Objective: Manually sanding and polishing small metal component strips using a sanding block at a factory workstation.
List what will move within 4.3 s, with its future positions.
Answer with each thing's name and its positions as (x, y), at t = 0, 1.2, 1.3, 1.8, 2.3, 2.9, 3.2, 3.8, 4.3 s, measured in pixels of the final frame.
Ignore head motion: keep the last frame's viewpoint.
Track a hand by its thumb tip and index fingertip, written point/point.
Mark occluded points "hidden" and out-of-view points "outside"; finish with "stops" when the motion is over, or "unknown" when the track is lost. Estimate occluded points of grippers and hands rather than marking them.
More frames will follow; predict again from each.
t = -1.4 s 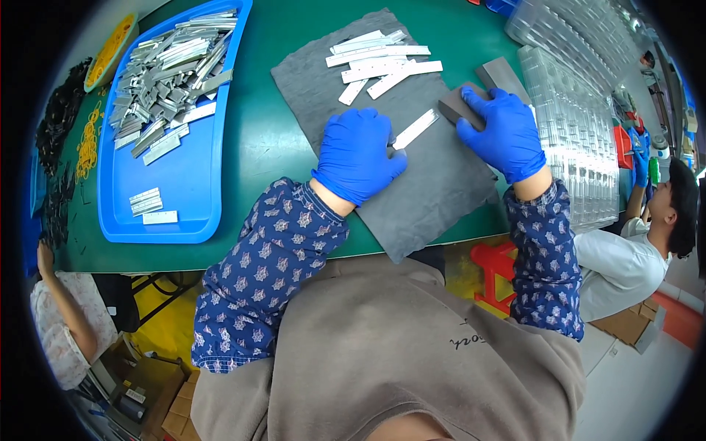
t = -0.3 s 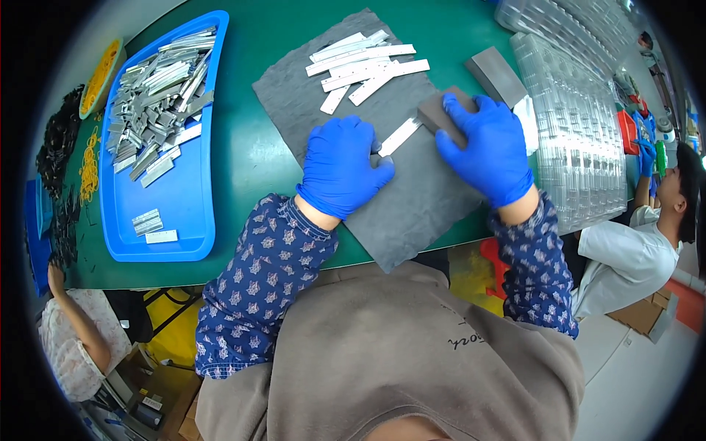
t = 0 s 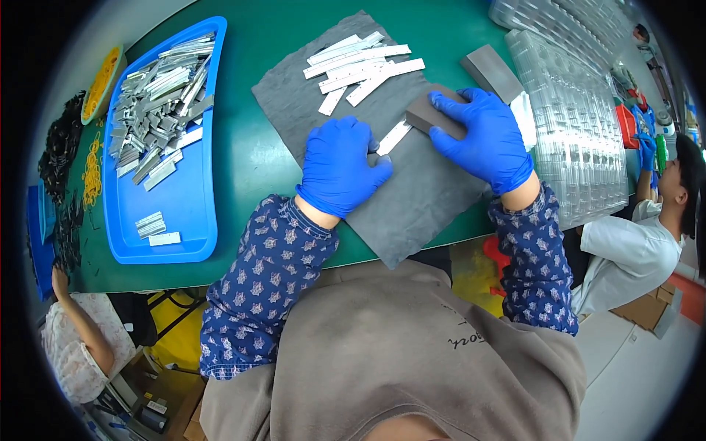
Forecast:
silver metal strip: (395, 136) (396, 149) (396, 149) (396, 152) (397, 150) (395, 154) (397, 153) (396, 161) (391, 161)
brown-gray sanding block: (438, 114) (468, 124) (467, 123) (443, 133) (441, 124) (443, 130) (445, 125) (453, 116) (436, 124)
left hand: (383, 160)/(369, 150) (394, 174)/(387, 135) (393, 175)/(392, 132) (393, 178)/(398, 142) (395, 177)/(398, 142) (392, 179)/(397, 145) (392, 179)/(396, 144) (384, 179)/(397, 151) (382, 175)/(386, 160)
right hand: (439, 131)/(437, 94) (463, 131)/(473, 84) (461, 131)/(471, 84) (444, 152)/(437, 99) (442, 145)/(430, 96) (442, 150)/(431, 102) (440, 144)/(435, 98) (464, 140)/(433, 94) (462, 143)/(413, 111)

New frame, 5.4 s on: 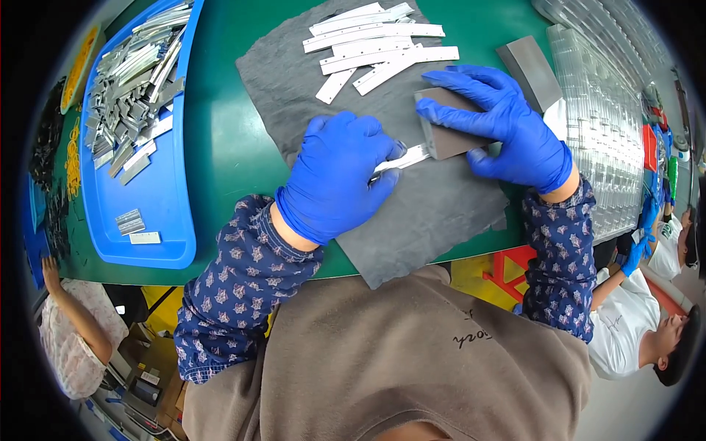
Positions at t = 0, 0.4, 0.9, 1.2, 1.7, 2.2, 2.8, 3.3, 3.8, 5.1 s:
silver metal strip: (403, 160) (405, 160) (397, 164) (399, 161) (410, 156) (400, 160) (405, 155) (403, 158) (406, 148) (421, 166)
brown-gray sanding block: (453, 122) (457, 123) (428, 131) (437, 130) (474, 121) (440, 128) (502, 115) (461, 127) (499, 103) (487, 110)
left hand: (390, 175)/(396, 155) (390, 171)/(398, 152) (390, 174)/(393, 156) (392, 173)/(393, 156) (393, 172)/(394, 155) (391, 172)/(392, 157) (390, 171)/(392, 154) (390, 172)/(391, 156) (390, 167)/(387, 150) (414, 196)/(403, 110)
right hand: (479, 145)/(422, 109) (474, 144)/(417, 112) (463, 149)/(405, 117) (470, 150)/(414, 115) (485, 149)/(436, 111) (471, 150)/(420, 111) (506, 146)/(471, 96) (473, 146)/(426, 110) (489, 134)/(487, 69) (439, 145)/(436, 123)

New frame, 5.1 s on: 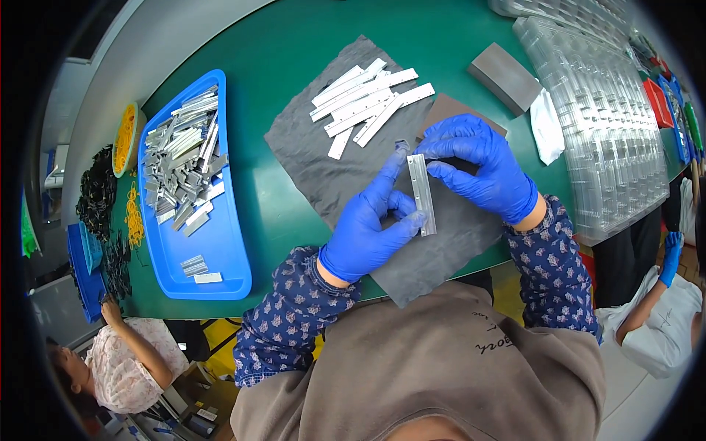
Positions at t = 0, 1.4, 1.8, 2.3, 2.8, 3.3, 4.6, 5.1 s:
silver metal strip: (421, 194) (424, 190) (422, 189) (425, 189) (400, 198) (400, 191) (397, 180) (398, 181)
brown-gray sanding block: (461, 130) (461, 130) (461, 130) (461, 130) (453, 133) (452, 133) (441, 161) (435, 161)
left hand: (420, 220)/(399, 151) (426, 224)/(411, 152) (414, 210)/(414, 171) (423, 210)/(416, 167) (391, 203)/(393, 164) (384, 206)/(374, 187) (393, 205)/(378, 192) (396, 204)/(382, 193)
right hand: (432, 172)/(423, 156) (436, 176)/(428, 160) (434, 182)/(424, 174) (430, 191)/(428, 181) (453, 152)/(443, 117) (457, 152)/(449, 102) (449, 183)/(431, 134) (439, 180)/(424, 134)

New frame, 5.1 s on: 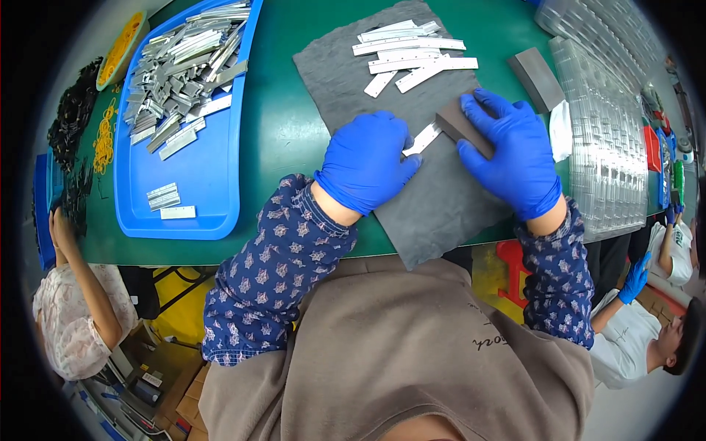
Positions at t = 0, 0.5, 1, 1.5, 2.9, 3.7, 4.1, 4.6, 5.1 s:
silver metal strip: (422, 139) (410, 152) (425, 132) (422, 138) (434, 138) (427, 131) (426, 121) stops
brown-gray sanding block: (470, 127) (446, 147) (477, 116) (471, 125) (488, 126) (494, 119) (494, 114) (463, 114) (491, 98)
left hand: (414, 161)/(402, 147) (415, 158)/(401, 143) (414, 157)/(400, 146) (412, 159)/(400, 146) (413, 154)/(405, 146) (409, 149)/(404, 136) (405, 141)/(398, 137) stops
right hand: (466, 147)/(463, 99) (452, 162)/(443, 115) (472, 134)/(472, 92) (467, 141)/(462, 98) (487, 144)/(490, 99) (489, 134)/(497, 96) (489, 132)/(497, 92) (449, 139)/(446, 89) (474, 115)/(484, 72)

